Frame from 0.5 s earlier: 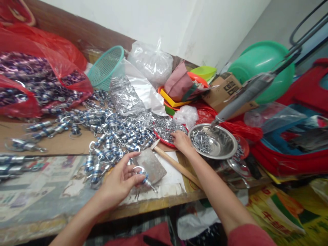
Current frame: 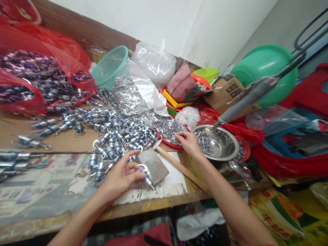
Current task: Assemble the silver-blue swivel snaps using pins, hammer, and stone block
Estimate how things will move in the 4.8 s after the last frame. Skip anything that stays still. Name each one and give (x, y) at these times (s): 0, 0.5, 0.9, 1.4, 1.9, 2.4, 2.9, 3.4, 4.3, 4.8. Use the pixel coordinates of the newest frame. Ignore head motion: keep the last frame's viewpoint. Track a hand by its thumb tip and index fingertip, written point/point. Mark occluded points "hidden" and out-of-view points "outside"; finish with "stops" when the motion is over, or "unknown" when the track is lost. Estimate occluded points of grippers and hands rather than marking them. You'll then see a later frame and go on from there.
wooden-handled hammer: (179, 166) (179, 166) (179, 166) (179, 166) (183, 165) (185, 180) (178, 163) (180, 166) stops
left hand: (146, 172)/(140, 152) (145, 173)/(140, 152) (144, 173)/(140, 153) (145, 173)/(140, 153) (146, 172)/(141, 153) (146, 174)/(139, 152) (145, 174)/(144, 175) (145, 174)/(148, 174) (145, 174)/(147, 168) (142, 167)/(143, 170)
right hand: (175, 138)/(172, 139) (153, 165)/(146, 168) (148, 183)/(142, 184) (165, 173)/(156, 163) (180, 171)/(179, 161) (184, 188)/(174, 174) (171, 149)/(166, 147) (169, 139)/(167, 140) (149, 166)/(147, 171) (151, 181)/(148, 171)

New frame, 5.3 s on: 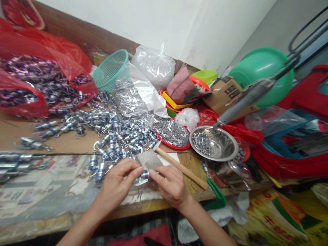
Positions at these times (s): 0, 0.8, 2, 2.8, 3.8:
wooden-handled hammer: (179, 166) (179, 166) (179, 166) (179, 166) (185, 162)
silver-blue swivel snap: (145, 175) (143, 182) (147, 178) stops
left hand: (142, 168)/(142, 176) (144, 173)/(144, 179) (146, 174)/(140, 155) stops
right hand: (157, 177)/(147, 173) (157, 183)/(147, 179) (177, 138)/(173, 134) (146, 173)/(143, 157) (182, 169)/(179, 154)

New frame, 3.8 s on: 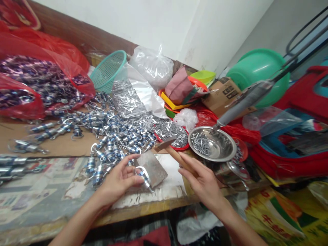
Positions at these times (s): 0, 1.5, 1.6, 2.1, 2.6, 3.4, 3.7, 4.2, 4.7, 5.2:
wooden-handled hammer: (183, 163) (182, 172) stops
silver-blue swivel snap: hidden hidden (89, 175) (147, 173) (150, 174) (148, 173) (148, 174) (146, 178) (146, 181) (145, 181)
right hand: (181, 170)/(178, 155) (168, 140)/(166, 139) (167, 140)/(166, 139) (167, 138)/(167, 137) (168, 136)/(168, 134) (151, 173)/(149, 174) (156, 186)/(145, 184) (153, 183)/(144, 176) (174, 143)/(169, 143) (162, 150)/(159, 152)

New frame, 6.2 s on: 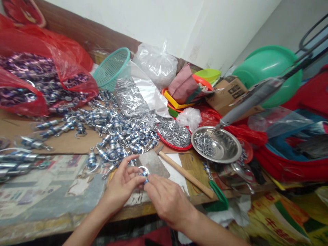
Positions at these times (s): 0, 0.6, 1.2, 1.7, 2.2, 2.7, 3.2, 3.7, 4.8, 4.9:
wooden-handled hammer: (184, 173) (184, 168) (190, 190) (182, 171) stops
silver-blue swivel snap: (147, 180) (147, 180) (148, 182) (151, 179) (152, 176) (150, 176) (150, 178) (152, 178) (147, 174) (147, 171)
left hand: (146, 175)/(139, 157) (147, 175)/(139, 157) (147, 174)/(138, 155) (146, 174)/(148, 175) (148, 175)/(151, 174) (150, 179)/(153, 166) (149, 182)/(154, 173) (149, 178)/(150, 181) (147, 163)/(143, 153) (149, 161)/(145, 152)
right hand: (150, 189)/(144, 190) (175, 164)/(174, 160) (179, 184)/(167, 169) (175, 143)/(171, 141) (176, 138)/(173, 140) (162, 174)/(151, 176) (157, 177)/(151, 182) (163, 188)/(152, 185) (151, 181)/(148, 172) (152, 175)/(150, 170)

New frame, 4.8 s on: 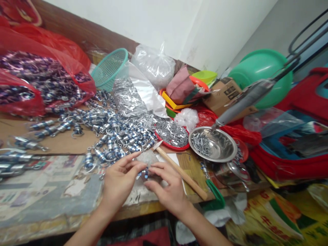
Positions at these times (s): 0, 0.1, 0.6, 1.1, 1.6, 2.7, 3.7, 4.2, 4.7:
silver-blue swivel snap: (144, 174) (145, 171) (145, 173) (149, 172) (146, 173) (148, 177) (144, 176) (145, 181) (146, 181)
left hand: (144, 162)/(140, 153) (146, 161)/(142, 152) (143, 172)/(145, 170) (144, 173)/(147, 171) (144, 175)/(149, 174) (143, 173)/(148, 173) (145, 174)/(140, 157) (145, 175)/(141, 155) (146, 175)/(139, 154)
right hand: (148, 180)/(146, 171) (150, 174)/(147, 169) (154, 176)/(149, 176) (155, 166)/(148, 165) (153, 170)/(149, 169) (152, 179)/(158, 169) (165, 155)/(161, 155) (175, 140)/(173, 140) (154, 167)/(148, 169)

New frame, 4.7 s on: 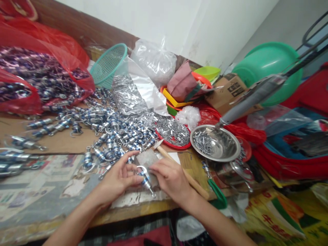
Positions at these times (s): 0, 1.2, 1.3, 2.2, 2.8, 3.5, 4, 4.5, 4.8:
wooden-handled hammer: (181, 170) (181, 170) (181, 170) (187, 193) (180, 167) stops
silver-blue swivel snap: (146, 182) (145, 181) (145, 181) (146, 183) (146, 182) (148, 175) (147, 174) (144, 179) (145, 177)
left hand: (146, 176)/(139, 153) (144, 176)/(140, 155) (144, 176)/(139, 155) (146, 177)/(139, 154) (141, 177)/(144, 177) (144, 176)/(147, 165) (142, 172)/(145, 173) (144, 176)/(145, 175) (146, 179)/(141, 158)
right hand: (154, 168)/(148, 170) (147, 172)/(146, 175) (147, 171)/(146, 175) (183, 192)/(170, 175) (172, 149)/(169, 145) (159, 156)/(155, 155) (150, 181)/(147, 171) (154, 183)/(142, 181) (160, 156)/(156, 156)

